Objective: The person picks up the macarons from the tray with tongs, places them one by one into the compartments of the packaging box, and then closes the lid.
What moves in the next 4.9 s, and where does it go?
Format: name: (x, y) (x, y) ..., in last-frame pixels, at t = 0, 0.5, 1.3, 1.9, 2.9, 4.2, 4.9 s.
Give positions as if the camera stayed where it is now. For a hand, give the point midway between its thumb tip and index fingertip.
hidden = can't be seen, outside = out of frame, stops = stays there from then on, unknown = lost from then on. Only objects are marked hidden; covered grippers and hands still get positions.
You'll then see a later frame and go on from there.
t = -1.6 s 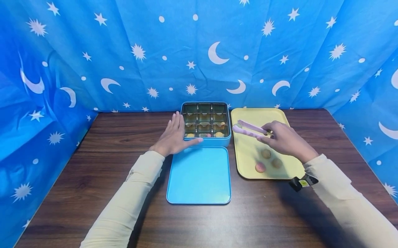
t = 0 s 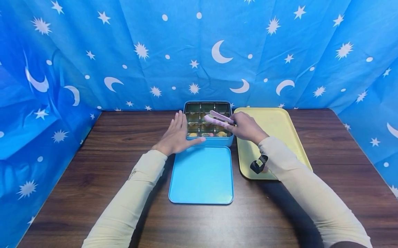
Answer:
pink tongs: (220, 120) (221, 119) (253, 120) (275, 129) (297, 147) (290, 143) (269, 132)
yellow macaron: (283, 146) (283, 146) (283, 146) (283, 146) (283, 146) (275, 139) (255, 128)
right hand: (218, 127) (219, 126) (251, 127) (272, 136) (292, 154) (287, 149) (265, 138)

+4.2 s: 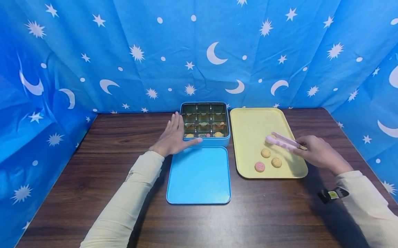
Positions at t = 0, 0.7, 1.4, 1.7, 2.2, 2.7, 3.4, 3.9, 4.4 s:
pink tongs: (285, 142) (264, 132) (242, 122) (231, 119) (214, 118) (206, 119) (202, 120) (207, 119) (226, 120)
yellow macaron: (271, 138) (251, 128) (229, 117) (218, 116) (203, 116) (196, 117) (189, 124) stops
right hand: (282, 147) (260, 137) (239, 126) (228, 124) (212, 125) (204, 126) (199, 125) (205, 125) (224, 126)

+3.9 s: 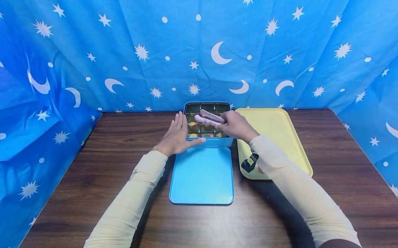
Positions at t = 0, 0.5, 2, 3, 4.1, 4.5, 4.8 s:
pink tongs: (211, 119) (230, 120) (284, 154) (284, 154) (262, 134) (250, 125) (245, 121)
yellow macaron: (270, 154) (270, 154) (270, 154) (269, 152) (249, 130) (238, 121) (232, 118)
right hand: (208, 125) (228, 126) (281, 157) (281, 158) (259, 138) (248, 130) (243, 127)

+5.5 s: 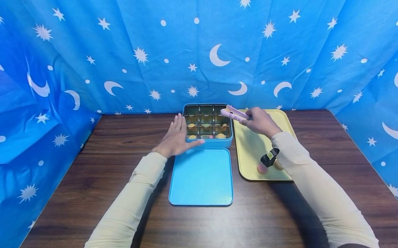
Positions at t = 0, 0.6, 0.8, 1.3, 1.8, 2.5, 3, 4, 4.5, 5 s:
pink tongs: (236, 114) (234, 112) (233, 112) (234, 112) (242, 111) (262, 130) (273, 150) (276, 169) (276, 170) (272, 161)
yellow macaron: (226, 110) (224, 108) (224, 108) (220, 118) stops
pink macaron: (262, 169) (262, 169) (262, 169) (262, 169) (262, 169) (262, 169) (262, 169) (260, 168) (259, 168) (256, 158)
right hand: (233, 121) (231, 119) (230, 119) (231, 117) (239, 119) (260, 136) (272, 154) (276, 171) (275, 171) (271, 164)

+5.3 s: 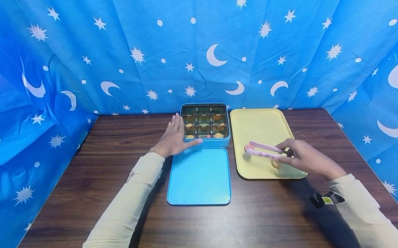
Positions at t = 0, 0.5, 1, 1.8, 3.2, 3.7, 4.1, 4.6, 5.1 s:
pink tongs: (265, 150) (256, 137) (245, 124) (224, 113) (216, 113) (225, 112) (242, 113) (268, 129) (282, 151)
pink macaron: (249, 147) (242, 133) (231, 120) (212, 108) (203, 113) (204, 117) stops
right hand: (265, 155) (255, 142) (243, 130) (221, 118) (213, 120) (222, 117) (239, 120) (266, 135) (280, 156)

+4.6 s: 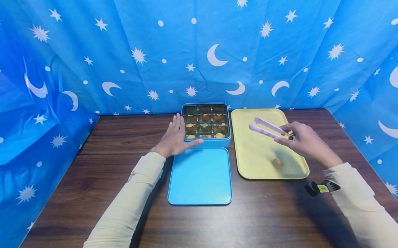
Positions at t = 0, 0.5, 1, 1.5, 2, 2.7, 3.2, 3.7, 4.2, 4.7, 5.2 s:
pink tongs: (269, 130) (283, 151) (290, 163) (292, 166) (291, 165) (265, 147) (240, 127) (218, 117) (206, 115) (204, 112) (203, 112)
yellow macaron: (277, 163) (277, 163) (277, 163) (278, 162) (276, 160) (251, 144) (226, 124) (206, 113) (195, 112) (194, 108) (190, 118)
right hand: (267, 135) (281, 156) (288, 167) (292, 171) (290, 170) (263, 152) (238, 133) (216, 122) (203, 121) (200, 118) (199, 119)

